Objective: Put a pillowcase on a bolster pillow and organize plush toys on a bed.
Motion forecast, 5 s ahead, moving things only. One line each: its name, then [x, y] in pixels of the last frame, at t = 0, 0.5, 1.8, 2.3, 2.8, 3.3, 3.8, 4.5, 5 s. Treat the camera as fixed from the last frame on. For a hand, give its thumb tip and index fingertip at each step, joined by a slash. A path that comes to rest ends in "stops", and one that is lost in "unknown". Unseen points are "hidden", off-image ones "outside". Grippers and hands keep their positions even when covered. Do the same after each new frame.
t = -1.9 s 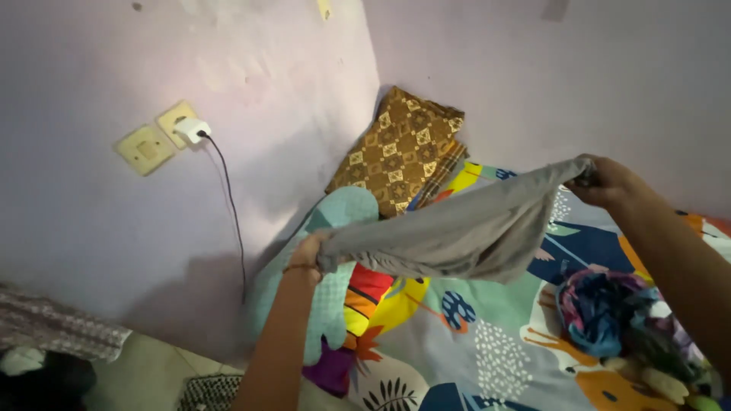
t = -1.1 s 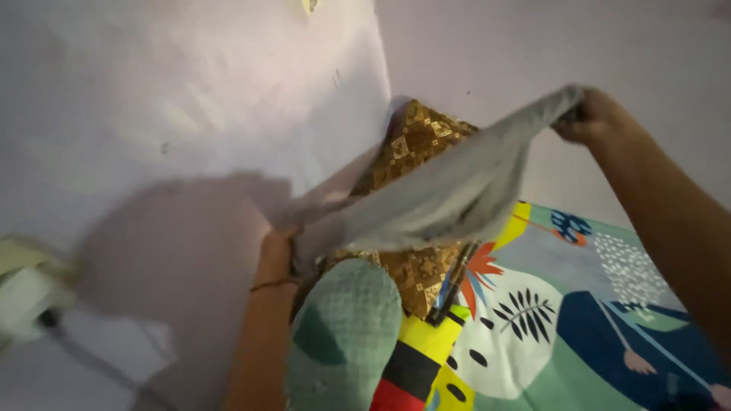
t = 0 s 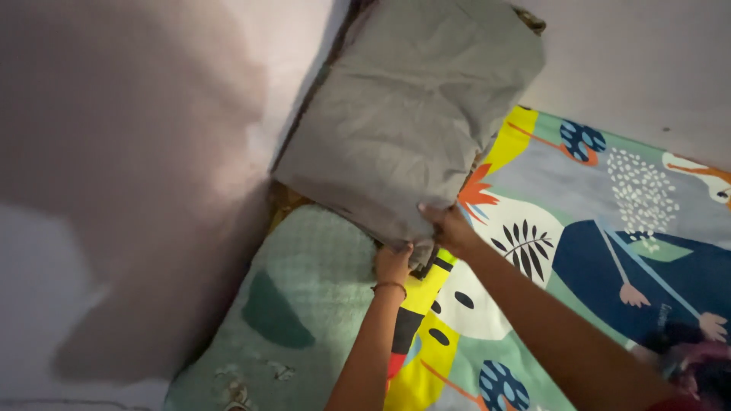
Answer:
folded gray cloth: [409, 120] [425, 123] [417, 171] stops
left hand: [411, 243]/[406, 250] [388, 259]/[387, 254] outside outside unknown
right hand: [425, 203]/[432, 201] [426, 246]/[426, 248] outside unknown

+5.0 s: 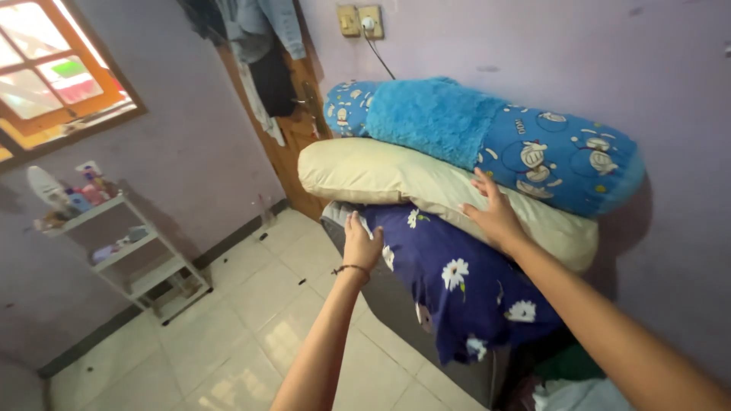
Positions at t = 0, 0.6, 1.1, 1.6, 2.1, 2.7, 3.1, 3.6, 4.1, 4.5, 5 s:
blue Doraemon bolster pillow: [468, 135] [468, 135] [474, 141] [502, 148] [703, 246] hidden hidden hidden outside stops
left hand: [380, 231]/[353, 214] [391, 203]/[383, 203] [434, 147]/[440, 162] [457, 144]/[471, 150] [618, 220]/[651, 211] unknown
right hand: [460, 210]/[478, 172] [451, 190]/[461, 167] [471, 184]/[480, 127] [539, 185]/[539, 139] [715, 328]/outside unknown

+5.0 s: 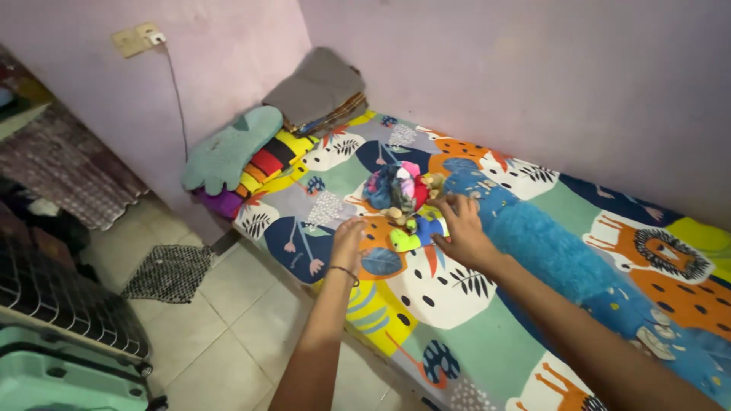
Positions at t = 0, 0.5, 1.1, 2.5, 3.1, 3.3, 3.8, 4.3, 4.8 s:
green dinosaur plush in blue shirt: [423, 229] [423, 229] [423, 229] [414, 222] [334, 165] [295, 148] [221, 107] [205, 93] [228, 102]
tan plush in red shirt: [418, 194] [418, 194] [418, 194] [403, 185] [306, 135] [268, 127] [193, 91] [173, 78] [195, 99]
left hand: [364, 225]/[359, 219] [314, 203]/[316, 199] [363, 185]/[367, 187] [390, 207]/[389, 205] [297, 160]/[292, 150] [263, 150]/[257, 141] [206, 115]/[194, 104] [191, 93]/[183, 88] [222, 112]/[215, 109]
right hand: [434, 237]/[431, 202] [359, 208]/[361, 178] [386, 196]/[393, 176] [418, 224]/[422, 216] [347, 156]/[349, 164] [304, 142]/[308, 148] [223, 117]/[232, 106] [204, 97]/[214, 90] [223, 110]/[245, 102]

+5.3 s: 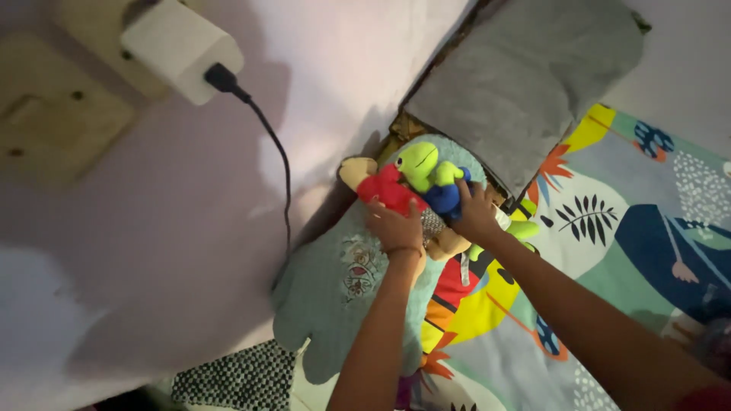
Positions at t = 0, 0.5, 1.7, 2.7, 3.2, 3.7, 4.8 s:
green dinosaur plush in blue shirt: [445, 188] [452, 184] [429, 171] [434, 191] [434, 191] [434, 191] hidden
tan plush in red shirt: [392, 196] [391, 199] [392, 208] [383, 223] [402, 243] [402, 243] hidden
left hand: [411, 202]/[378, 194] [400, 194]/[369, 198] [408, 221]/[386, 218] [421, 234]/[366, 242] [487, 278]/[444, 242] [717, 381]/[710, 339] outside
right hand: [444, 220]/[458, 178] [444, 210]/[472, 162] [437, 201]/[452, 156] [472, 232]/[502, 183] [624, 338]/[683, 293] outside outside

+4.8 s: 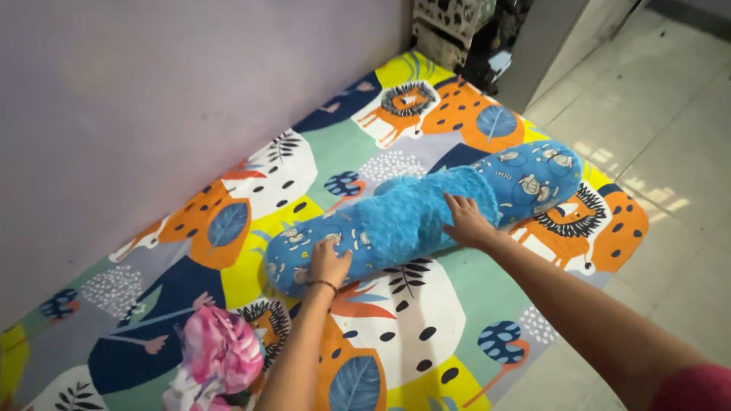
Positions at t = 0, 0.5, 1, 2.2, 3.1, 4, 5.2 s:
blue Doraemon bolster pillow: [423, 217] [443, 223] [465, 234] [422, 241] [155, 228] [169, 264] [169, 264]
crumpled pink and blue cloth: [217, 356] [217, 356] [217, 356] [217, 356] [217, 356] [217, 356] outside
left hand: [348, 249]/[336, 238] [373, 221]/[358, 206] [395, 263]/[369, 228] [335, 287]/[330, 265] [43, 312]/[1, 303] [163, 342]/[154, 337] outside
right hand: [444, 228]/[446, 192] [441, 216]/[447, 207] [485, 225]/[472, 184] [474, 220]/[457, 197] [186, 207]/[160, 183] [223, 282]/[206, 254] outside

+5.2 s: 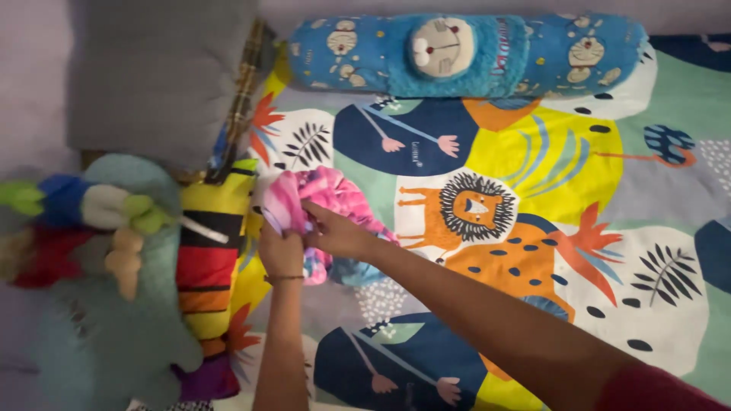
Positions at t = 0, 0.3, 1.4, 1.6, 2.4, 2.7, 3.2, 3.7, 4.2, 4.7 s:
crumpled pink and blue cloth: [320, 219] [257, 239] [93, 291] [187, 279] [388, 363] hidden hidden hidden hidden hidden
left hand: [289, 232]/[271, 211] [218, 254]/[201, 242] [68, 283]/[9, 277] [173, 262]/[136, 253] outside outside unknown
right hand: [303, 241]/[301, 205] [238, 266]/[229, 224] [84, 300]/[40, 255] [192, 284]/[164, 247] outside outside unknown

